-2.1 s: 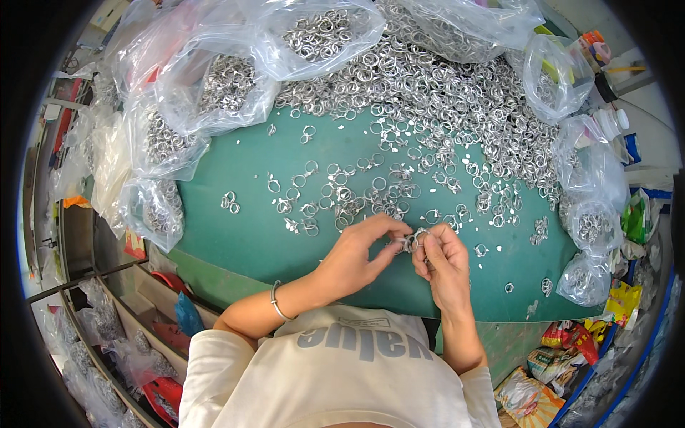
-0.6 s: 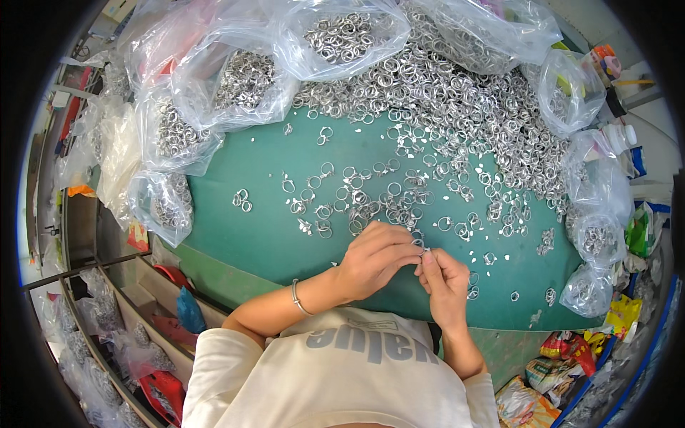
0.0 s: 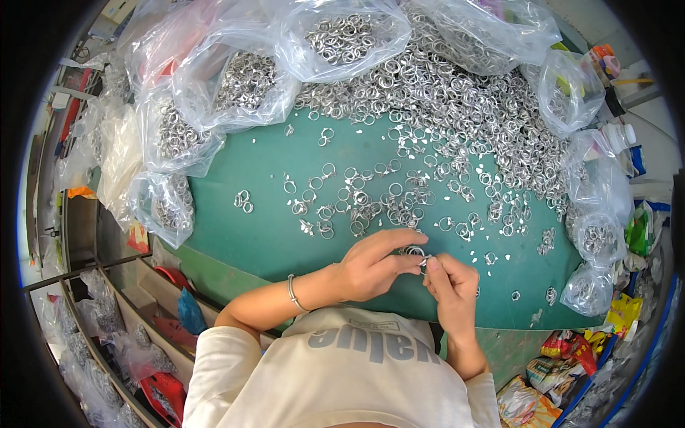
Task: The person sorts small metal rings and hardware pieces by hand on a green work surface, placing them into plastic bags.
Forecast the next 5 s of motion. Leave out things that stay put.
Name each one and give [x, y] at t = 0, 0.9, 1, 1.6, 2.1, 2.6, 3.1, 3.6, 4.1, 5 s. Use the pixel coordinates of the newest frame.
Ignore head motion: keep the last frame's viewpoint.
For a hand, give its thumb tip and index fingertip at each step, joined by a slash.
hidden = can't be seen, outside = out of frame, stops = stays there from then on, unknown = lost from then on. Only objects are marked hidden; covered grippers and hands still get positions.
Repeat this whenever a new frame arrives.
handful of silver rings: [424, 260] [448, 242] [467, 257] [416, 257] [431, 258] [437, 256] [424, 262] [435, 259] [441, 258] [465, 244]
left hand: [413, 264]/[418, 255] [386, 242]/[393, 226] [382, 240]/[391, 227] [410, 262]/[415, 249] [415, 268]/[417, 251] [407, 254]/[417, 238] [409, 257]/[420, 248] [395, 242]/[399, 231] [407, 252]/[417, 237] [425, 249]/[433, 232]
right hand: [429, 260]/[429, 281] [449, 244]/[449, 248] [448, 245]/[455, 243] [419, 258]/[425, 248] [424, 257]/[429, 255] [430, 256]/[435, 254] [430, 266]/[432, 264] [434, 263]/[437, 260] [446, 260]/[454, 259] [465, 245]/[473, 229]

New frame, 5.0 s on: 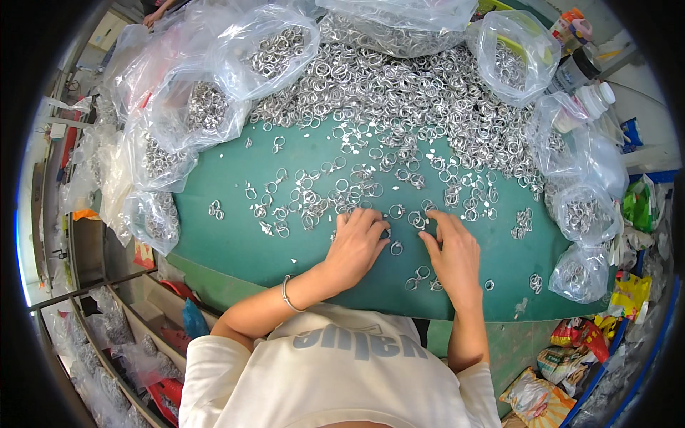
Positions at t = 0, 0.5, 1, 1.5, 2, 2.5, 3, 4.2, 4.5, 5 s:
handful of silver rings: [425, 233] [438, 224] [438, 230] [437, 240] [486, 246] [493, 238] [500, 230] [487, 215] [468, 206] hidden
few silver rings: hidden [396, 218] [417, 225] [422, 239] [411, 223] hidden hidden hidden hidden hidden
left hand: [384, 242]/[389, 224] [393, 230]/[400, 211] [406, 236]/[418, 214] [428, 249]/[436, 229] [408, 220]/[420, 217] [448, 207]/[456, 189] [438, 218]/[443, 203] [429, 181]/[435, 167] [429, 181]/[437, 166] [418, 199]/[430, 199]
right hand: [424, 235]/[432, 217] [428, 224]/[431, 217] [447, 234]/[443, 208] [433, 241]/[424, 217] [472, 232]/[476, 224] [473, 225]/[479, 220] [507, 232]/[505, 223] [502, 202]/[493, 203] [475, 195]/[464, 207] [448, 192]/[451, 184]

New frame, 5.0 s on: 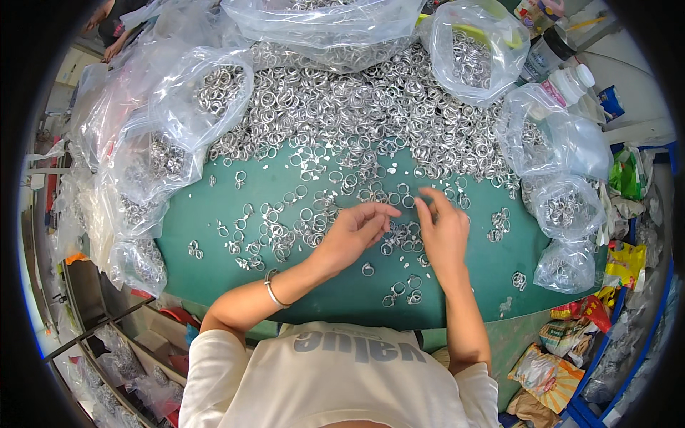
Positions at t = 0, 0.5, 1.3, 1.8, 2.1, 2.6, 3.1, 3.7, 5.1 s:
handful of silver rings: hidden hidden hidden [442, 257] [463, 262] [493, 268] hidden hidden hidden
few silver rings: hidden [369, 237] [429, 245] [424, 254] [422, 261] [387, 260] [358, 259] [139, 275] hidden
left hand: [384, 218]/[398, 215] [387, 241]/[395, 233] [420, 230]/[443, 218] [418, 253]/[439, 223] [419, 269]/[441, 230] [390, 241]/[403, 235] [356, 241]/[372, 235] [135, 275]/[131, 265] [205, 252]/[199, 243]
right hand: [416, 203]/[420, 194] [543, 212]/[544, 209] [456, 232]/[443, 226] [465, 245]/[446, 231] [462, 247]/[448, 236] [517, 264]/[507, 252] [557, 258]/[569, 253] [403, 255]/[395, 247] [330, 266]/[322, 256]

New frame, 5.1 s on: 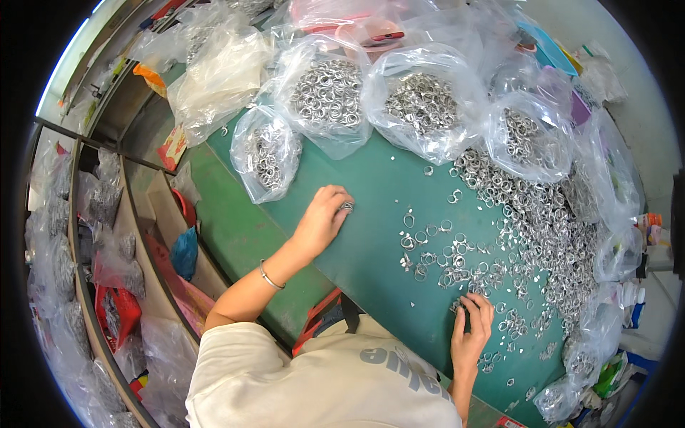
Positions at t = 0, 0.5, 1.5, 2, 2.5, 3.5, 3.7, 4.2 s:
small cluster of silver rings: [346, 207] [304, 80] hidden hidden hidden hidden hidden hidden
small bunch of silver rings: hidden hidden hidden hidden [484, 259] [486, 293] [536, 321] [567, 309]
left hand: [345, 210]/[349, 198] [303, 90]/[303, 76] [460, 272]/[469, 281] [354, 123]/[351, 98] [448, 245]/[456, 238] [472, 279]/[493, 272] [451, 241]/[466, 234] [444, 241]/[458, 235]
right hand: [461, 310]/[464, 300] [479, 327]/[485, 318] [458, 301]/[462, 294] [500, 279]/[509, 267] [478, 263]/[482, 260] [498, 291]/[490, 281] [539, 321]/[541, 310] [570, 316]/[571, 300]

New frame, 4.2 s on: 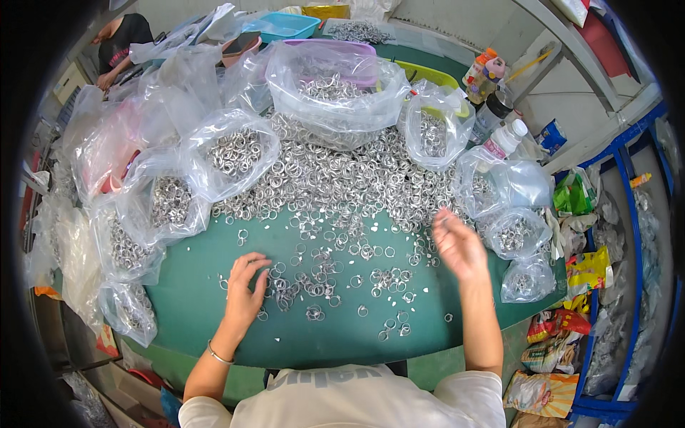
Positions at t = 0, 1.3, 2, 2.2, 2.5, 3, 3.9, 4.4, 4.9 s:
left hand: [264, 276]/[267, 263] [264, 269]/[254, 247] [309, 286]/[309, 262] [326, 225]/[329, 197] [329, 223]/[336, 197] [328, 317]/[333, 284] [302, 331]/[306, 307] [334, 327]/[345, 310] [373, 340]/[381, 319]
right hand: [448, 223]/[439, 208] [437, 266]/[443, 243] [349, 249]/[354, 223] [352, 214]/[363, 186] [353, 214]/[360, 190] [352, 305]/[349, 278] [358, 341]/[354, 324] [410, 332]/[419, 322] [399, 336]/[408, 317]

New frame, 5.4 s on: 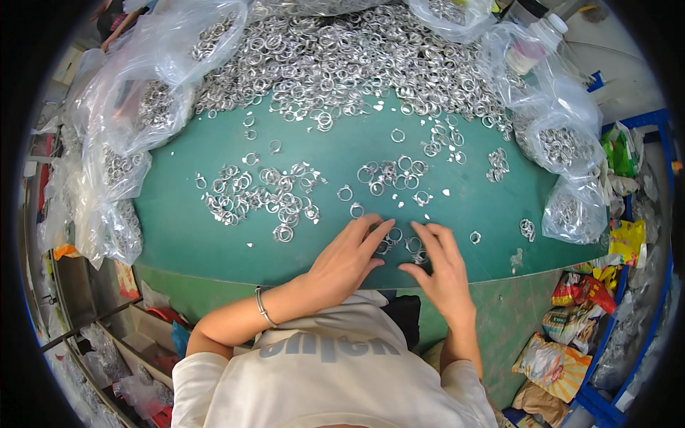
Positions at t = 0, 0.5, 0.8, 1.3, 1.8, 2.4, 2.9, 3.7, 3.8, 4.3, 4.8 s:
small cluster of silver rings: [498, 165] [498, 165] [498, 165] [498, 165] [496, 167] [491, 169] [504, 168] [509, 146] [508, 114] hidden hidden
left hand: [378, 259]/[395, 221] [368, 247]/[387, 214] [386, 239]/[403, 216] [379, 228]/[396, 200] [399, 198]/[414, 174] [402, 202]/[418, 174] [394, 200]/[407, 173] [384, 209]/[398, 180] [385, 209]/[399, 180] [369, 209]/[380, 179] [374, 198]/[390, 174]
right hand: [404, 267]/[414, 229] [415, 250]/[431, 232] [470, 239]/[480, 230] [552, 167]/[557, 160] [485, 183]/[500, 161] [477, 175]/[489, 165] [509, 163]/[506, 161] [505, 139]/[500, 142] [510, 98]/[497, 104] [483, 17]/[484, 17] [430, 179]/[436, 166]

